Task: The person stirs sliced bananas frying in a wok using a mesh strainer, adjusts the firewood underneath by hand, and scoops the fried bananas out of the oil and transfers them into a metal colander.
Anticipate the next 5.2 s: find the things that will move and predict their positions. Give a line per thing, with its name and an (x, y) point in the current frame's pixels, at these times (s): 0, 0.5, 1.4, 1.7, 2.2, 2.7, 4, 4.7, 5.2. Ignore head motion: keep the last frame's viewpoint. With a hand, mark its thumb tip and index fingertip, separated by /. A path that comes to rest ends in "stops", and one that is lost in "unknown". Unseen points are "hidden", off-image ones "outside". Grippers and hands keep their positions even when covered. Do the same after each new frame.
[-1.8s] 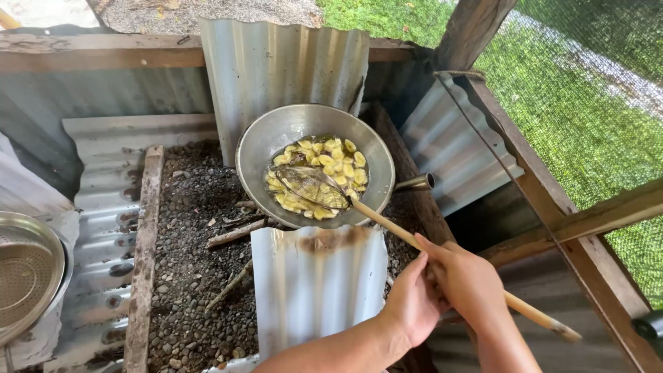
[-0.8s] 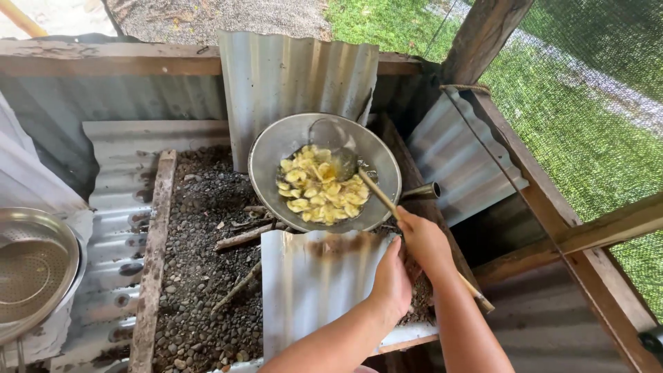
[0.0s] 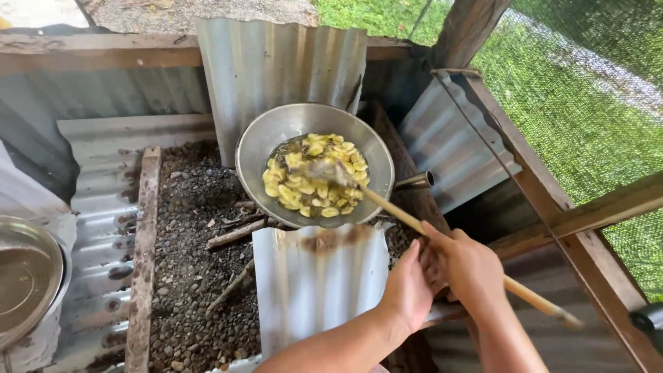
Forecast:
wire mesh strainer with wooden handle: (404, 218) (391, 203) (393, 211) (392, 218) (398, 207) (386, 189) (392, 212) (387, 207) (372, 217)
left hand: (416, 240)/(440, 235) (410, 245)/(435, 242) (413, 243)/(433, 238) (410, 241)/(434, 236) (413, 239)/(438, 237) (395, 235)/(412, 229) (410, 249)/(434, 245) (406, 242)/(426, 239) (405, 256)/(413, 248)
right hand: (443, 252)/(428, 227) (418, 233)/(416, 215) (420, 240)/(414, 223) (420, 246)/(408, 224) (430, 244)/(421, 221) (414, 218)/(413, 201) (430, 253)/(421, 229) (416, 238)/(408, 218) (417, 267)/(412, 246)

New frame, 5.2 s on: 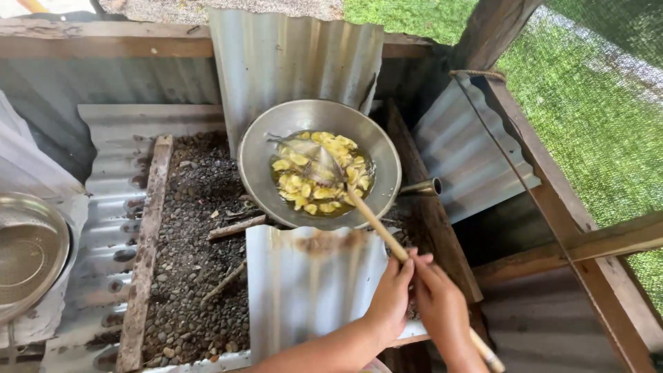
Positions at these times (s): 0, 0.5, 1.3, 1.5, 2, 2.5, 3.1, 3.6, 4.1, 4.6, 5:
wire mesh strainer with wooden handle: (375, 222) (345, 238) (346, 244) (330, 243) (316, 240) (316, 237) (314, 236) (318, 231) (313, 240) (309, 237) (306, 240)
flat firewood slat: hidden (385, 247) (383, 238) (378, 234) (381, 236) (371, 243) (380, 252) (380, 255) (371, 262) (373, 227) (374, 233)
left hand: (407, 265)/(415, 257) (379, 290)/(383, 286) (378, 297)/(383, 292) (366, 299)/(371, 295) (360, 298)/(361, 292) (360, 296)/(361, 289) (361, 299)/(363, 293) (366, 298)/(365, 293) (363, 306)/(361, 300) stops
right hand: (418, 278)/(414, 256) (392, 287)/(397, 276) (381, 259)/(384, 255) (377, 249)/(376, 246) (383, 252)/(381, 254) (378, 264)/(377, 263) (400, 274)/(393, 270) (410, 286)/(402, 281) (386, 268)/(379, 263) (390, 241)/(391, 233) (369, 283)/(359, 277)

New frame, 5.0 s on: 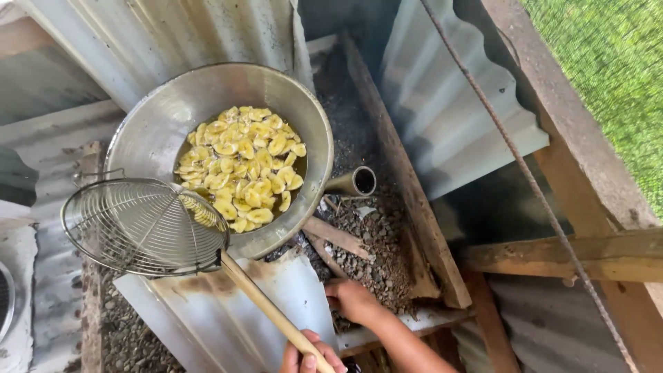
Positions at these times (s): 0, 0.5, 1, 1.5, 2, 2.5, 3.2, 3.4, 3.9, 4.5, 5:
wire mesh strainer with wooden handle: (233, 269) (232, 264) (231, 264) (225, 265) (224, 269) (241, 258) (224, 236) (221, 247) (209, 264) (177, 273) (204, 263)
black handheld air blower: hidden hidden hidden hidden hidden hidden outside outside (436, 300) (397, 284) (407, 289)
flat firewood slat: (337, 237) (337, 237) (337, 237) (337, 237) (325, 232) (327, 236) (331, 255) stops
left hand: (311, 353)/(315, 333) (307, 348)/(314, 331) (305, 344)/(311, 329) (301, 342)/(307, 327) (298, 345)/(306, 329) (307, 338)/(317, 325) (290, 329)/(302, 308) (284, 336)/(298, 315) (272, 351)/(288, 330) (250, 351)/(265, 329) (271, 335)/(290, 305)
right hand: (333, 304)/(320, 297) (330, 307)/(321, 297) (319, 305)/(325, 306) (318, 298)/(322, 297) (329, 254)/(329, 243) (349, 243)/(354, 231) outside outside (409, 307)/(442, 300) (380, 297)/(401, 283) (391, 301)/(408, 287)

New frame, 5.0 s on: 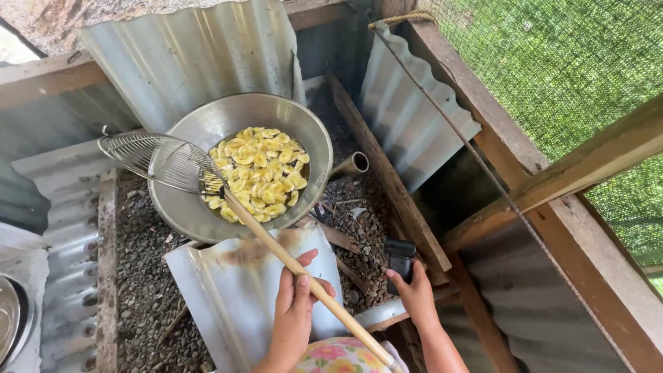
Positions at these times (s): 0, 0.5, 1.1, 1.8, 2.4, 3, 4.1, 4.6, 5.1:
wire mesh strainer with wooden handle: (249, 221) (246, 220) (233, 218) (243, 223) (239, 221) (246, 219) stops
black handheld air blower: (400, 261) (391, 267) (382, 267) (381, 268) (394, 272) (401, 271) (402, 263) (395, 261) (392, 252)
left hand: (303, 274)/(314, 256) (302, 276)/(312, 262) (295, 281)/(304, 271) (300, 281)/(309, 271) (297, 281)/(306, 268) (298, 281)/(307, 269) (303, 283)/(312, 270) stops
right hand: (388, 270)/(401, 261) (380, 280)/(390, 269) (372, 279)/(383, 267) (374, 281)/(383, 271) (385, 282)/(393, 275) (391, 279)/(397, 275) (391, 275)/(403, 266) (384, 273)/(396, 262) (383, 263)/(389, 254)

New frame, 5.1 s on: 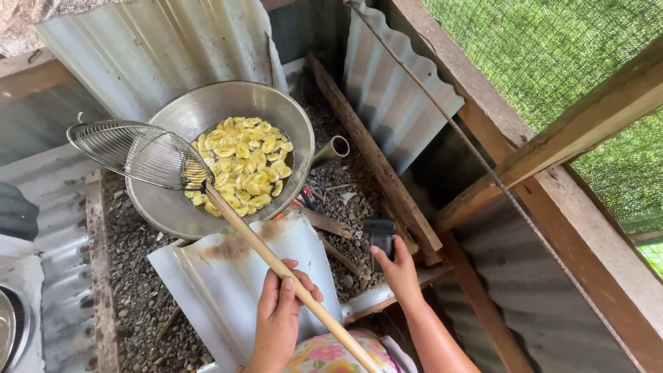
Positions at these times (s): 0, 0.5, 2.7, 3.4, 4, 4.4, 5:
wire mesh strainer with wooden handle: (228, 212) (231, 210) (262, 219) (265, 213) (298, 177) (300, 178) (275, 173)
black handheld air blower: (380, 238) (388, 248) outside outside hidden hidden hidden
left hand: (288, 279)/(297, 265) (292, 277)/(302, 264) (293, 268)/(307, 258) (304, 261)/(315, 253) (269, 297)/(259, 280) (207, 351)/(200, 340) (211, 347)/(210, 345)
right hand: (373, 249)/(379, 239) (376, 262)/(391, 246) (644, 338)/outside (552, 330)/(591, 291) (352, 228)/(341, 198) (344, 219)/(348, 193) (310, 216)/(319, 187)

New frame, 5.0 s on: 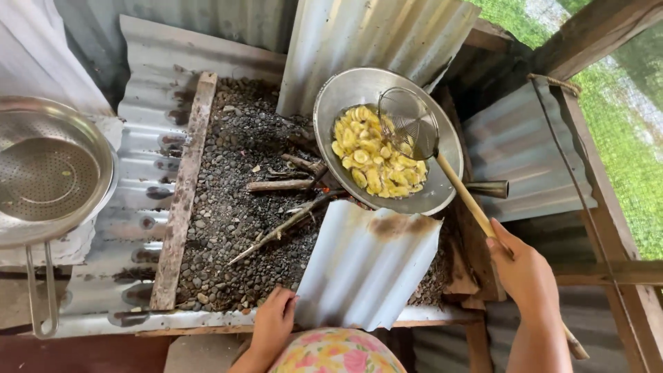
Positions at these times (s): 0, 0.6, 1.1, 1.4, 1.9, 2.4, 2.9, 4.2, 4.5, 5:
wire mesh strainer with wooden handle: (461, 190) (456, 187) (459, 176) (467, 170) (469, 170) (467, 164) (465, 169) (461, 174) stops
long thin firewood branch: (282, 228) (282, 228) (282, 228) (282, 228) (291, 212) (288, 208) (286, 228) stops
short burning firewood piece: hidden hidden hidden (325, 216) (325, 216) (325, 216) (331, 222) (318, 223) (319, 230) (322, 232)
left hand: (295, 298)/(293, 296) (296, 291)/(296, 289) (300, 293)/(296, 291) (275, 262)/(267, 252) (265, 240)/(262, 227) (255, 234)/(253, 217) (327, 259)/(338, 249) (311, 269)/(318, 256) (311, 268)/(313, 247) (322, 267)/(312, 264)
right hand: (490, 239)/(498, 220) (488, 242)/(496, 222) (493, 236)/(501, 217) (502, 243)/(510, 225) (504, 243)/(513, 225) (503, 233)/(511, 217) (502, 239)/(510, 224) (500, 248)/(509, 232) (494, 249)/(503, 230) (499, 248)/(510, 228)

